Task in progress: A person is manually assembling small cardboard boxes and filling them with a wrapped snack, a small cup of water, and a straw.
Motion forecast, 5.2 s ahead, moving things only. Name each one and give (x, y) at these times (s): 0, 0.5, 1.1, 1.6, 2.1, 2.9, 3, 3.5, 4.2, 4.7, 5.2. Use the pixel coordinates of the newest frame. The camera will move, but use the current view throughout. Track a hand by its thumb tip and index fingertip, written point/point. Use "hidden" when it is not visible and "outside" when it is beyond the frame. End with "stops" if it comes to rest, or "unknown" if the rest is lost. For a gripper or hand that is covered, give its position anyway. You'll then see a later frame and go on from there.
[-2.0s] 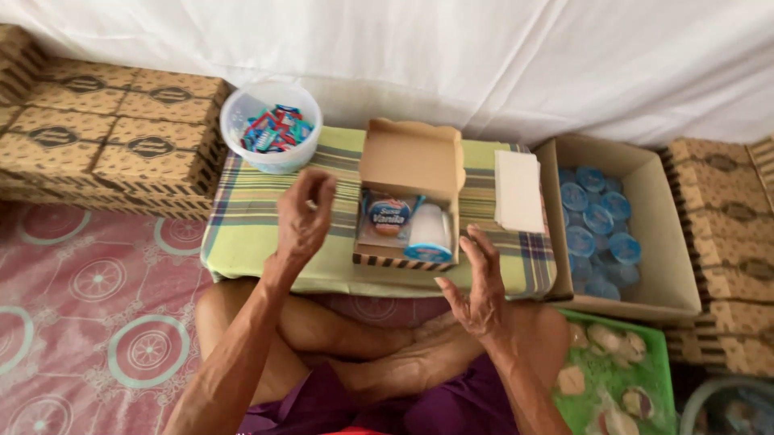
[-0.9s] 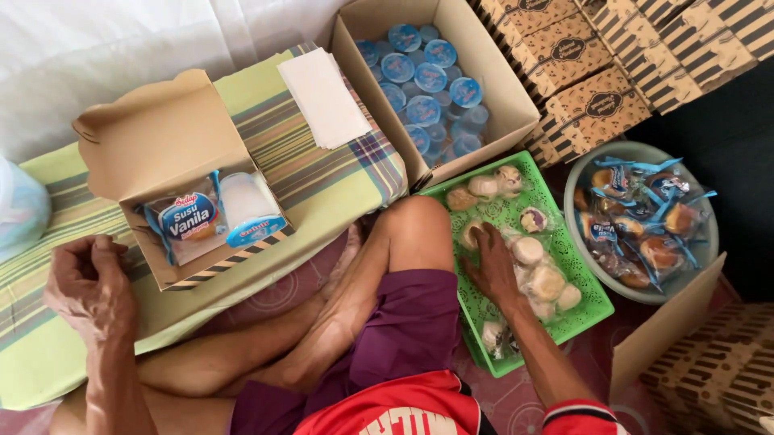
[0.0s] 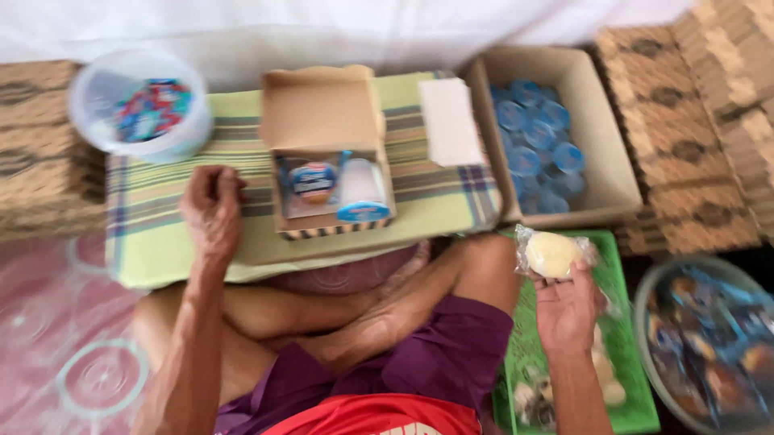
plastic-wrapped pale yellow bun: (551, 254) (366, 203) (301, 202) (306, 217) (309, 218) (316, 221) (317, 219) hidden hidden (311, 224) (307, 226)
left hand: (229, 172)/(237, 175) (266, 213)/(257, 182) (299, 227)/(295, 181) (304, 236)/(299, 206) (293, 224)/(303, 205) (305, 217)/(303, 207) (307, 217)/(302, 209) (316, 240)/(310, 221) (314, 257)/(308, 235) (315, 263)/(308, 232) (276, 237)/(256, 201)
right hand: (579, 263)/(575, 252) (387, 211)/(392, 186) (323, 209)/(328, 168) (315, 222)/(300, 199) (317, 229)/(308, 215) (314, 214)/(310, 192) (311, 212)/(308, 188) (315, 210)/(288, 192) (339, 181)/(325, 160) (373, 178)/(387, 136) (382, 170)/(377, 149)

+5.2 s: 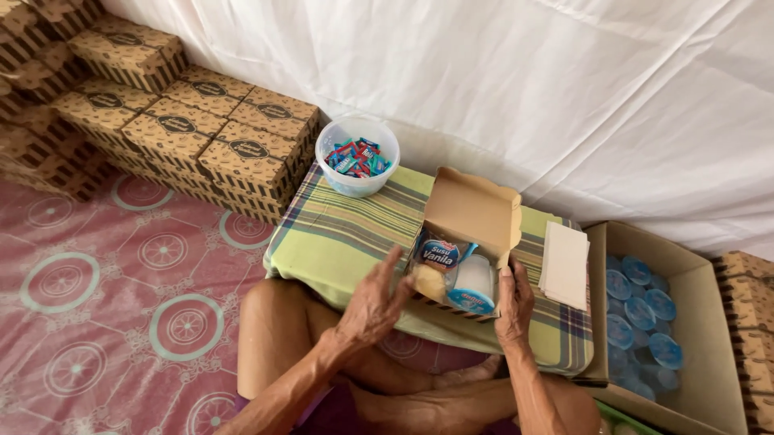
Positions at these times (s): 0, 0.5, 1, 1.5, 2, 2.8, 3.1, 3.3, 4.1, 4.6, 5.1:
small teal candy packet: hidden hidden hidden hidden (452, 231) (449, 258) (456, 277) (455, 280) (452, 277) (446, 272) (446, 272)
left hand: (414, 281)/(408, 249) (387, 202)/(388, 180) (361, 164)/(357, 157) (378, 138)/(377, 142) (438, 211)/(440, 225) (446, 242)/(450, 249) (445, 267)/(448, 269) (446, 268)/(452, 268) (445, 260)/(464, 258) (420, 198)/(417, 191) (424, 204)/(422, 186)
right hand: (504, 270)/(504, 253) (504, 269)/(503, 251) (503, 270)/(505, 253) (504, 271)/(505, 255) (502, 273)/(504, 256) (506, 271)/(505, 254) (505, 271)/(505, 255) (506, 271)/(507, 254) (505, 272)/(505, 255) (509, 267)/(508, 254) (517, 245)/(532, 225)

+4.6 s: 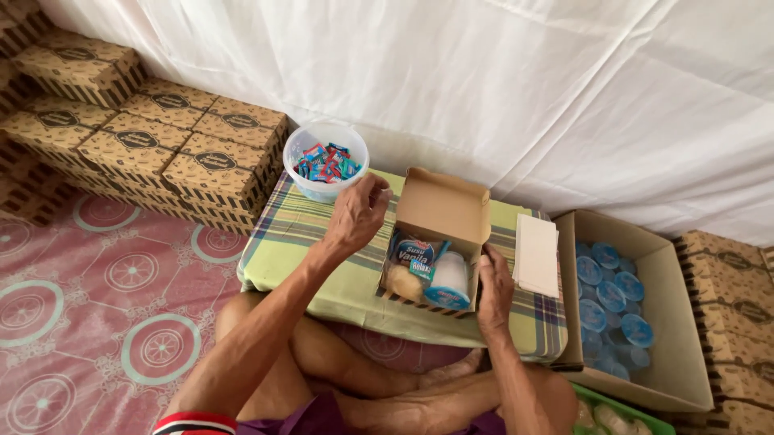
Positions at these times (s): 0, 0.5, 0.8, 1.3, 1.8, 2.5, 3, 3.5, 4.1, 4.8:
patterned cardboard snack box: (437, 248) (438, 249) (441, 248) (440, 251) (440, 267) (434, 266) stops
left hand: (392, 195)/(388, 188) (397, 201)/(394, 183) (401, 207)/(403, 180) (399, 214)/(417, 182) (381, 259)/(408, 233) (381, 285)/(393, 258) (383, 285)/(393, 258) (384, 287)/(393, 257) (387, 285)/(393, 257) (381, 285)/(394, 256)
right hand: (484, 256)/(484, 243) (491, 234)/(504, 213) (492, 237)/(503, 212) (499, 251)/(501, 235) (491, 289)/(492, 255) (477, 315)/(482, 284) (473, 319)/(479, 288) (448, 309)/(464, 284) (449, 308)/(466, 277) (451, 309)/(459, 282)

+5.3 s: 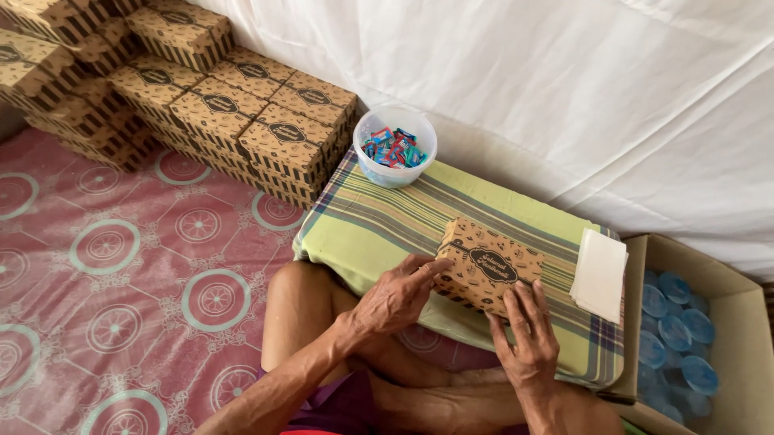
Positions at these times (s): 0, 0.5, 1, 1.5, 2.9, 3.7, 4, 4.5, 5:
patterned cardboard snack box: (489, 269) (487, 270) (489, 267) (492, 269) (494, 265) (473, 272) (438, 270) (418, 272) (392, 281)
left hand: (428, 282)/(449, 262) (434, 289)/(445, 260) (457, 270)/(456, 232) (475, 299)/(458, 235) (469, 297)/(452, 249) (420, 298)/(420, 261) (388, 304)/(367, 268) (421, 314)/(405, 303) (398, 321)/(390, 313)
right hand: (495, 316)/(508, 294) (487, 319)/(514, 292) (510, 288)/(529, 264) (493, 304)/(531, 265) (496, 309)/(526, 275) (483, 319)/(511, 285) (449, 317)/(476, 283) (428, 324)/(453, 291) (406, 349)/(429, 309)

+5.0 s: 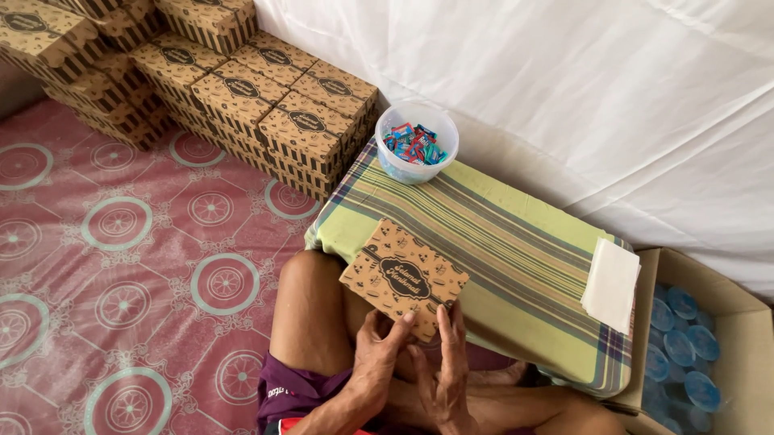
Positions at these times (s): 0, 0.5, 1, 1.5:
patterned cardboard snack box: (404, 279) (351, 269) (312, 247) (290, 224)
left hand: (409, 319)/(399, 311) (355, 309)/(351, 298) (319, 288)/(319, 281) (299, 262)/(301, 262)
right hand: (415, 348)/(441, 310) (450, 298)/(458, 276) (427, 256)/(427, 240) (415, 251)/(416, 235)

